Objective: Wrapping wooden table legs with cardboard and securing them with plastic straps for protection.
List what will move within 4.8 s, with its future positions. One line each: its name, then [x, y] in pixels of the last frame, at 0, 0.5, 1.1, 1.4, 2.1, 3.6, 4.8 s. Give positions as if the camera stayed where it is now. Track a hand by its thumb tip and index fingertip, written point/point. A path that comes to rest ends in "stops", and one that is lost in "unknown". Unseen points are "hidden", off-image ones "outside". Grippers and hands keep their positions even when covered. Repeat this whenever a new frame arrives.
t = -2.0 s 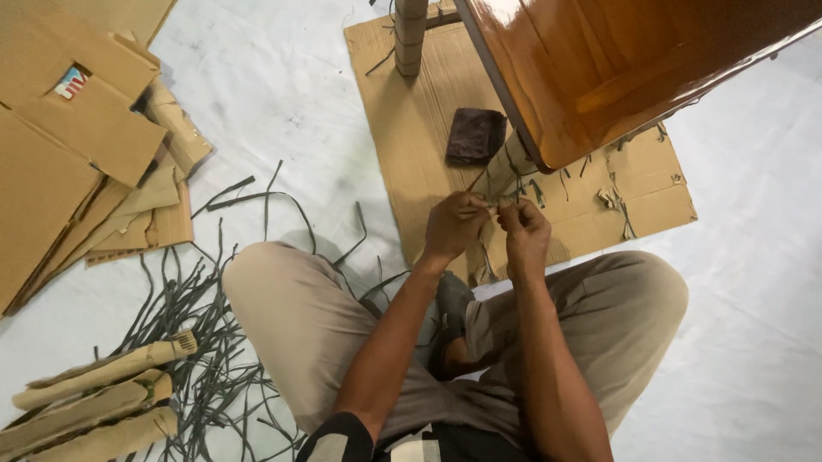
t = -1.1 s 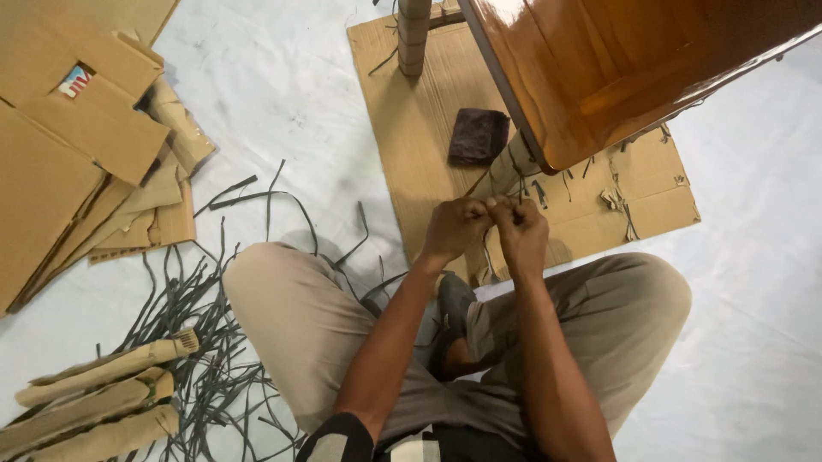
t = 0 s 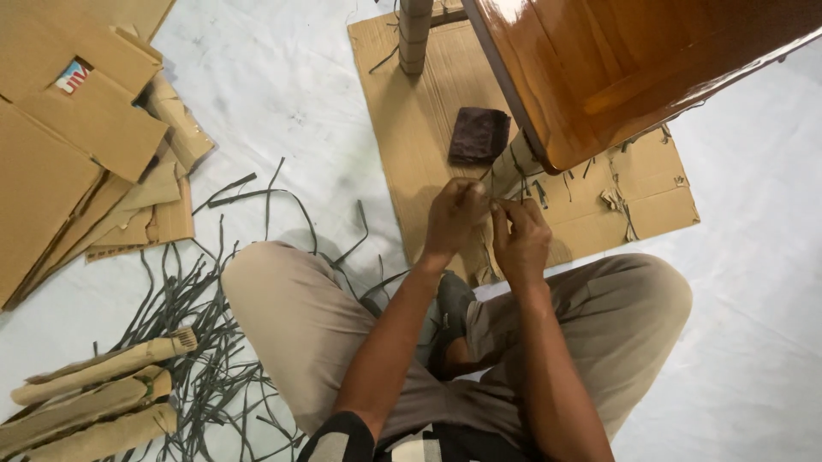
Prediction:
left hand: [484, 189]/[486, 190] [491, 192]/[494, 193] [491, 208]/[486, 203] [486, 195]/[487, 195] [482, 180]/[480, 177] [495, 222]/[501, 219] [493, 191]/[492, 194]
right hand: [496, 208]/[496, 208] [502, 204]/[505, 205] [504, 211]/[506, 211] [513, 206]/[519, 206] [521, 212]/[515, 210] [499, 204]/[506, 213] [497, 201]/[498, 203]

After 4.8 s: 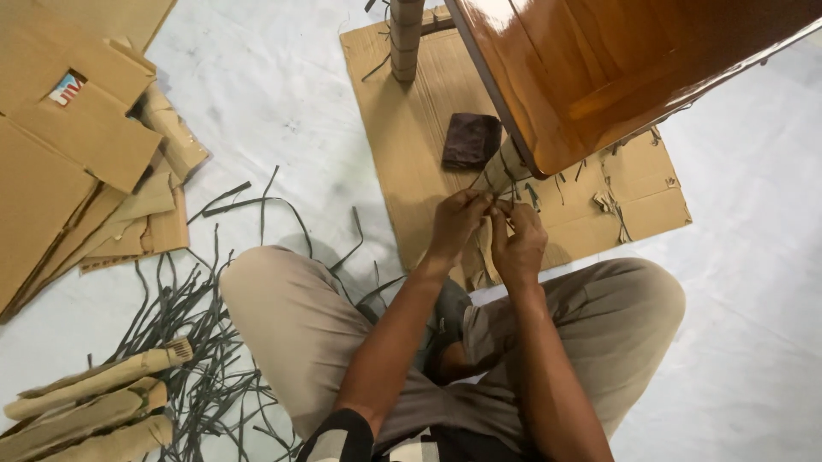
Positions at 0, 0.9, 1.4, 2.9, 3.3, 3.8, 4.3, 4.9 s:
left hand: [491, 198]/[490, 200] [492, 200]/[488, 204] [490, 199]/[486, 204] [472, 202]/[474, 195] [482, 215]/[482, 208] [476, 234]/[478, 229] [426, 248]/[424, 245] [358, 288]/[353, 288]
right hand: [495, 208]/[496, 210] [496, 210]/[497, 203] [495, 213]/[493, 205] [515, 224]/[511, 228] [535, 212]/[533, 205] [509, 220]/[513, 222] [433, 250]/[434, 251] [377, 278]/[379, 275]

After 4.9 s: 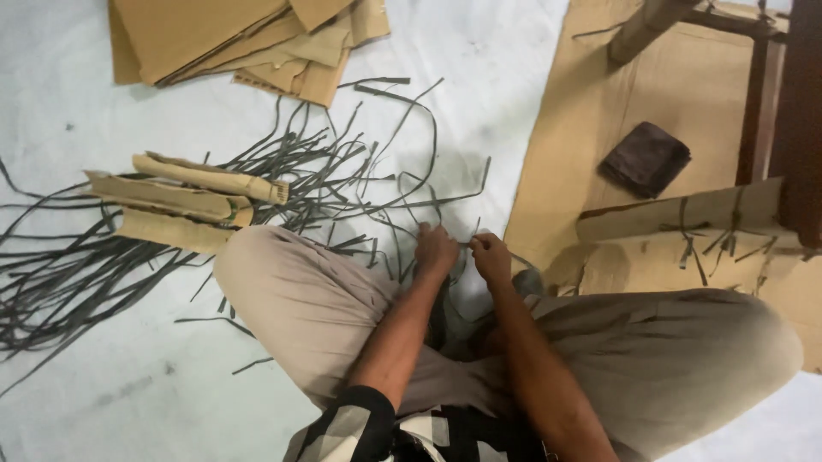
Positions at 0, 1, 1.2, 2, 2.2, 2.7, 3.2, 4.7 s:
black plastic strap: [462, 244] [559, 208] [583, 225] [662, 276] [653, 272] [647, 265] [637, 250] [632, 246]
left hand: [452, 240]/[445, 237] [520, 259]/[521, 256] [538, 256]/[546, 249] [645, 260]/[651, 209] [636, 250]/[647, 210] [643, 258]/[658, 207] [630, 232]/[641, 211] [624, 243]/[624, 239]
right hand: [473, 241]/[474, 239] [568, 227]/[567, 221] [600, 251]/[600, 246] [681, 296]/[686, 293] [684, 292]/[687, 288] [678, 253]/[673, 245] [635, 245]/[654, 232] [646, 237]/[666, 242]

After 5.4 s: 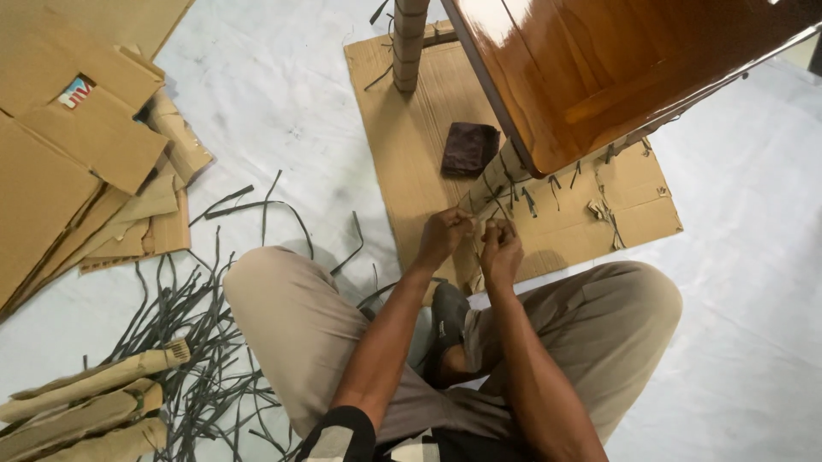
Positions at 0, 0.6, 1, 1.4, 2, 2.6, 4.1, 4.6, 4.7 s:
left hand: [473, 223]/[477, 221] [480, 228]/[480, 226] [481, 226]/[481, 222] [470, 231]/[474, 222] [471, 220]/[468, 225] [475, 215]/[473, 216] [460, 199]/[459, 204] stops
right hand: [491, 220]/[485, 233] [477, 240]/[473, 242] [482, 235]/[487, 228] [486, 236]/[483, 222] [481, 228]/[481, 227] [484, 225]/[488, 222] [496, 230]/[497, 233] stops

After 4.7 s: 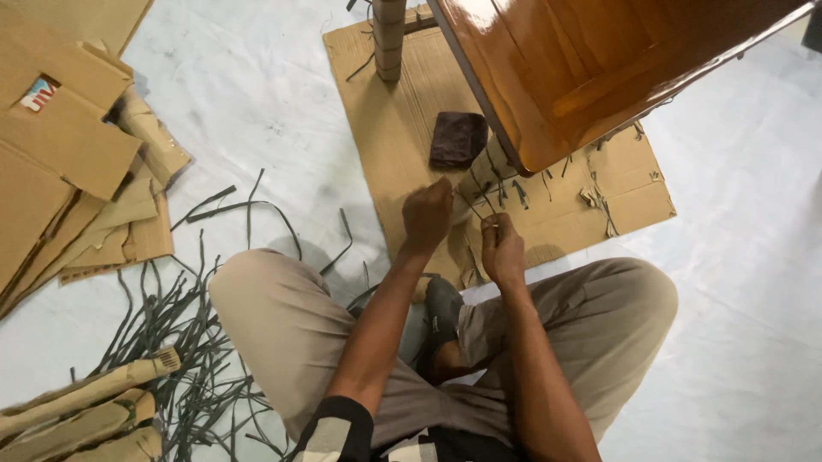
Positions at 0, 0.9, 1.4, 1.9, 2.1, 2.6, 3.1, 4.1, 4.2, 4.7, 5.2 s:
left hand: [445, 194]/[445, 195] [455, 228]/[469, 216] [450, 215]/[456, 211] [464, 209]/[460, 209] [459, 210]/[459, 211] [460, 210]/[456, 213] [455, 221]/[458, 211] [460, 216]/[460, 213] [461, 217]/[461, 212] [463, 218]/[461, 215] [465, 229]/[460, 226]
right hand: [490, 228]/[485, 227] [484, 223]/[476, 212] [466, 221]/[459, 210] [466, 219]/[465, 215] [463, 220]/[467, 219] [469, 219]/[469, 214] [468, 221]/[464, 213] [482, 215]/[482, 218] [483, 216]/[483, 215] [500, 206]/[503, 208] [540, 204]/[527, 193]

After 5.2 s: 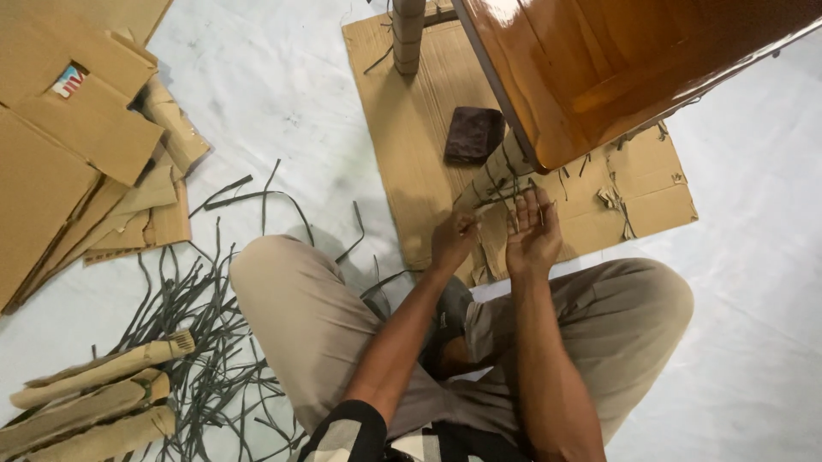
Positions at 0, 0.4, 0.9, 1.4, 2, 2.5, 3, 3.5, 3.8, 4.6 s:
black plastic strap: hidden hidden hidden [376, 275] [348, 294] [339, 288] [344, 288] [327, 250] [375, 245] [473, 239]
left hand: [477, 226]/[472, 223] [456, 246]/[456, 243] [418, 253]/[420, 252] [355, 268]/[355, 266] [319, 298]/[306, 288] [323, 294]/[323, 287] [322, 291]/[321, 296] [325, 240]/[324, 240] [360, 230]/[356, 230] [448, 224]/[447, 222]
right hand: [557, 204]/[543, 192] [513, 219]/[498, 214] [441, 244]/[435, 243] [389, 259]/[385, 259] [347, 287]/[347, 286] [349, 286]/[349, 288] [352, 281]/[352, 281] [331, 253]/[325, 251] [387, 245]/[389, 251] [505, 258]/[509, 268]

